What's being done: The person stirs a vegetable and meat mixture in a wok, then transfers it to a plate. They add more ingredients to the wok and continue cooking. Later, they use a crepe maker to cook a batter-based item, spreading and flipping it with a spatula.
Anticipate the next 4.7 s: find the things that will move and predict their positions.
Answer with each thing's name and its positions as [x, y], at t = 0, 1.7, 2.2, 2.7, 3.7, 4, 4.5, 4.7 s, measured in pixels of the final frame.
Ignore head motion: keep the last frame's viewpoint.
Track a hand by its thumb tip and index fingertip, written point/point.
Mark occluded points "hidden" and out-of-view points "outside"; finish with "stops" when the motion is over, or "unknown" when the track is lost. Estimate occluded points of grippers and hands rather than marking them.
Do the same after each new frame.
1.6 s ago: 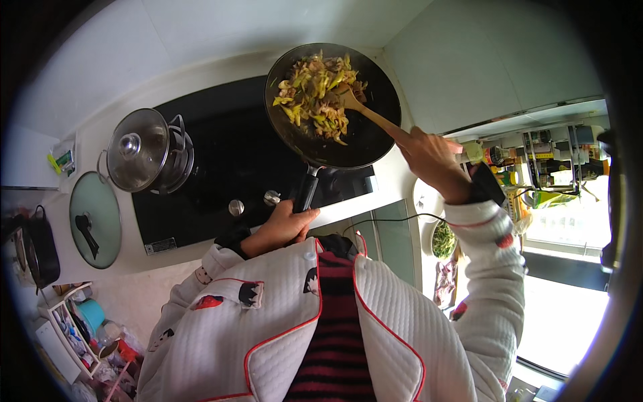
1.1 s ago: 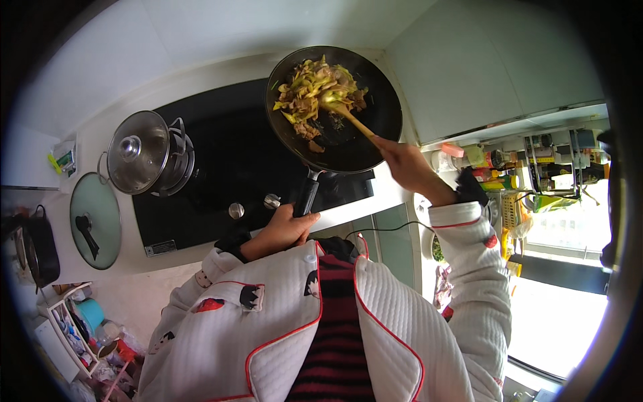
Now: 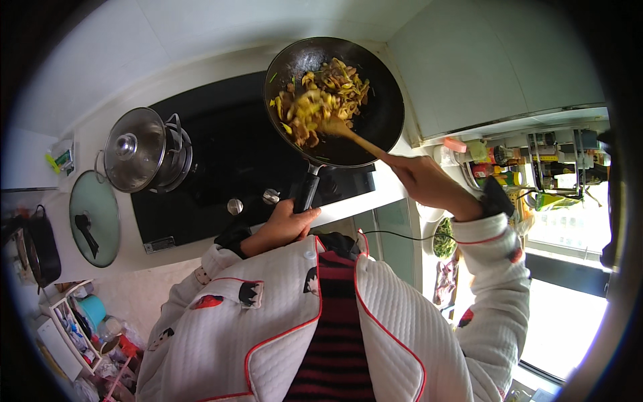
wooden spatula: [364, 144] [374, 114] [375, 135] [345, 133] [371, 143] [391, 164] [364, 103] [352, 133]
meat and vegetable stir-fry: [320, 100] [319, 104] [317, 102] [324, 100] [333, 101] [334, 105] [326, 97] [323, 100]
right hand: [394, 168]/[381, 153] [394, 161]/[389, 144] [398, 180]/[390, 154] [376, 172]/[366, 149] [414, 173]/[400, 158] [432, 191]/[416, 178] [384, 147]/[378, 132] [382, 170]/[374, 152]

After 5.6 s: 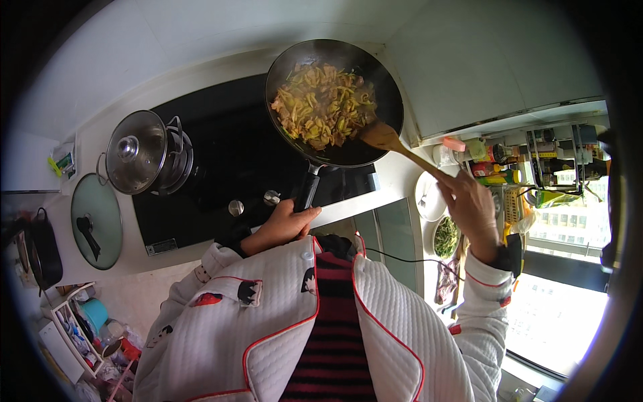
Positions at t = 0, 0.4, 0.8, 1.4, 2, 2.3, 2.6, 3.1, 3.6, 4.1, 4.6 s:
wooden spatula: [410, 155] [380, 105] [376, 163] [349, 164] [362, 131] [389, 159] [348, 108] [350, 120] [370, 153] [372, 135] [389, 155]
meat and vegetable stir-fry: [323, 104] [315, 104] [316, 104] [321, 98] [328, 98] [330, 99] [328, 88] [323, 97] [326, 100] stops
right hand: [442, 184]/[434, 167] [418, 131]/[409, 118] [418, 183]/[408, 173] [402, 194]/[386, 180] [415, 165]/[403, 154] [427, 175]/[415, 167] [379, 144]/[373, 132] [386, 157]/[379, 145] [402, 185]/[393, 166] [403, 166]/[394, 151] [415, 183]/[405, 167]

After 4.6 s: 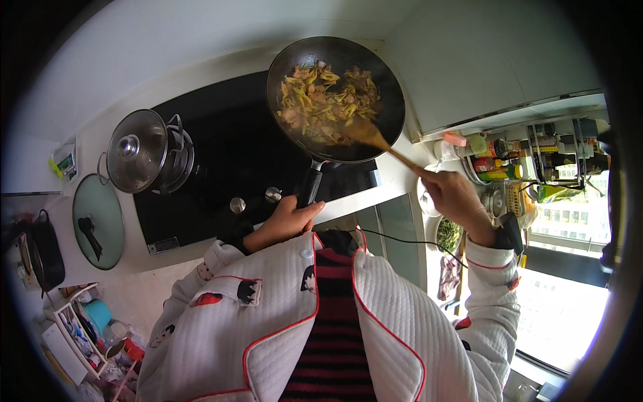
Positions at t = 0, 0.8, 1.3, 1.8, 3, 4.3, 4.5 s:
wooden spatula: [390, 150] [418, 148] [365, 113] [379, 122] [414, 140] [391, 166] [391, 166]
metal fork: [425, 195] [425, 195] [425, 195] [425, 195] [425, 195] [426, 175] [426, 170]
left hand: [323, 205]/[313, 220] [330, 202]/[316, 221] [329, 201]/[319, 219] [327, 199]/[324, 213] [290, 190]/[276, 204] [284, 179]/[294, 182] [275, 178]/[284, 182]
right hand: [417, 178]/[407, 162] [452, 168]/[440, 155] [396, 143]/[389, 133] [409, 156]/[400, 138] [449, 167]/[440, 157] [420, 187]/[424, 186] [416, 181]/[418, 180]

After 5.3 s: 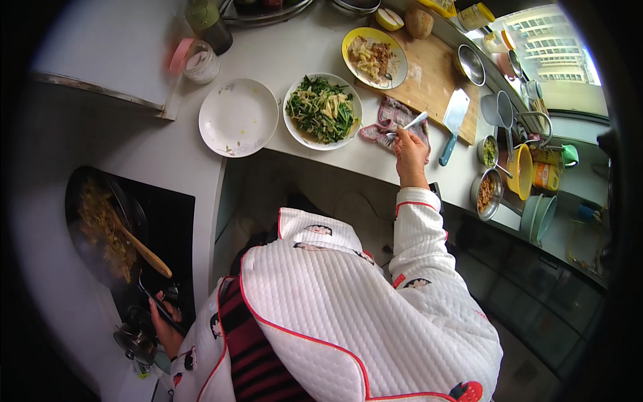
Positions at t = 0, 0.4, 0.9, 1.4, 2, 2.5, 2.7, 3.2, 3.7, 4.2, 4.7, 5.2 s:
black wok: [106, 228] [107, 228] [106, 227] [107, 227] [100, 243] [99, 253] [99, 255] [98, 258] stops
wooden spatula: [143, 251] [143, 251] [143, 251] [143, 251] [143, 251] [104, 241] [121, 280] [109, 276] [97, 267] [104, 240] [89, 206] [98, 260]
white plate: [238, 118] [238, 118] [238, 118] [212, 141] [196, 143] stops
meat and vegetable stir-fry: [103, 227] [103, 227] [103, 227] [103, 227] [103, 227] [105, 243] [102, 254] [100, 248] [101, 230] [100, 227] [104, 227] [117, 237]
left hand: [148, 301]/[159, 292] [148, 302]/[158, 293] [153, 304]/[164, 292] [158, 298]/[170, 285] [160, 284]/[171, 277] [161, 279]/[173, 287] [162, 279]/[174, 288] [162, 280]/[176, 295] [160, 286]/[176, 304] [162, 287]/[177, 305] [163, 289]/[173, 298] [170, 289]/[175, 296]
right hand: [398, 126]/[397, 131] [396, 123]/[393, 125] [293, 154]/[290, 154] [247, 152]/[247, 158] [171, 199]/[173, 183] [126, 199]/[120, 200] [131, 242]/[132, 240] [134, 250]/[131, 236] [122, 243]/[116, 232] [130, 217]/[123, 208] [122, 164]/[103, 165] [117, 212]/[107, 224]

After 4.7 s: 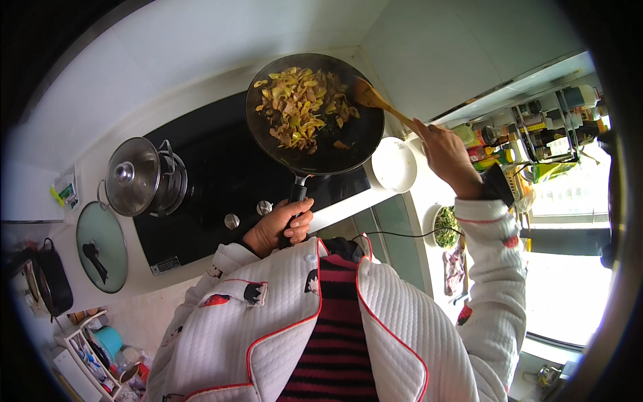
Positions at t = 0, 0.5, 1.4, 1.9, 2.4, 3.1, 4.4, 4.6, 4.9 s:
black wok: [315, 114] [316, 116] [346, 114] [361, 123] [362, 132] [356, 134] [365, 136] stops
wooden spatula: [390, 110] [325, 114] [382, 169] [391, 186] [404, 195] [398, 199] [393, 199] [386, 197] [393, 194]
meat and vegetable stir-fry: [303, 105] [300, 123] [342, 121] [352, 127] [358, 136] [364, 141] [372, 145] stops
left hand: [310, 200]/[303, 214] [309, 207]/[299, 215] [319, 219]/[309, 220] [325, 224]/[318, 225] [324, 235]/[318, 237] [318, 237]/[312, 229] [334, 243]/[327, 244] stops
right hand: [424, 139]/[412, 118] [381, 135]/[358, 122] [411, 222]/[406, 198] [408, 235]/[407, 211] [414, 237]/[415, 214] [399, 243]/[403, 217] [399, 248]/[403, 225] [393, 247]/[395, 219] [398, 244]/[401, 217]

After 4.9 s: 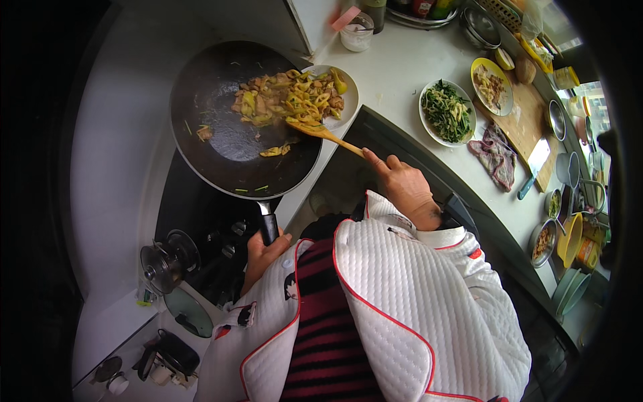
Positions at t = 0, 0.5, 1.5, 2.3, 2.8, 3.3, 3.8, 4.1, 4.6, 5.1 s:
black wok: [246, 120] [246, 119] [247, 121] [239, 126] [246, 123] [246, 121] [232, 122] [234, 123] [238, 117] [235, 124]
wooden spatula: [332, 137] [342, 128] [331, 123] [349, 115] [305, 104] [332, 113] [339, 119] [338, 118] [320, 135] [335, 125]
left hand: [288, 236]/[278, 246] [286, 235]/[277, 244] [287, 240]/[278, 247] [285, 245]/[276, 251] [286, 246]/[277, 251] [284, 245]/[276, 251] [278, 242]/[270, 251] [280, 242]/[272, 250] [282, 239]/[273, 246] [277, 244]/[270, 250]
right hand: [388, 177]/[367, 149] [398, 178]/[383, 148] [385, 174]/[369, 143] [383, 168]/[377, 146] [353, 154]/[337, 122] [371, 159]/[366, 134] [374, 161]/[369, 141] [376, 169]/[368, 143] [374, 172]/[358, 143] [379, 165]/[371, 141]

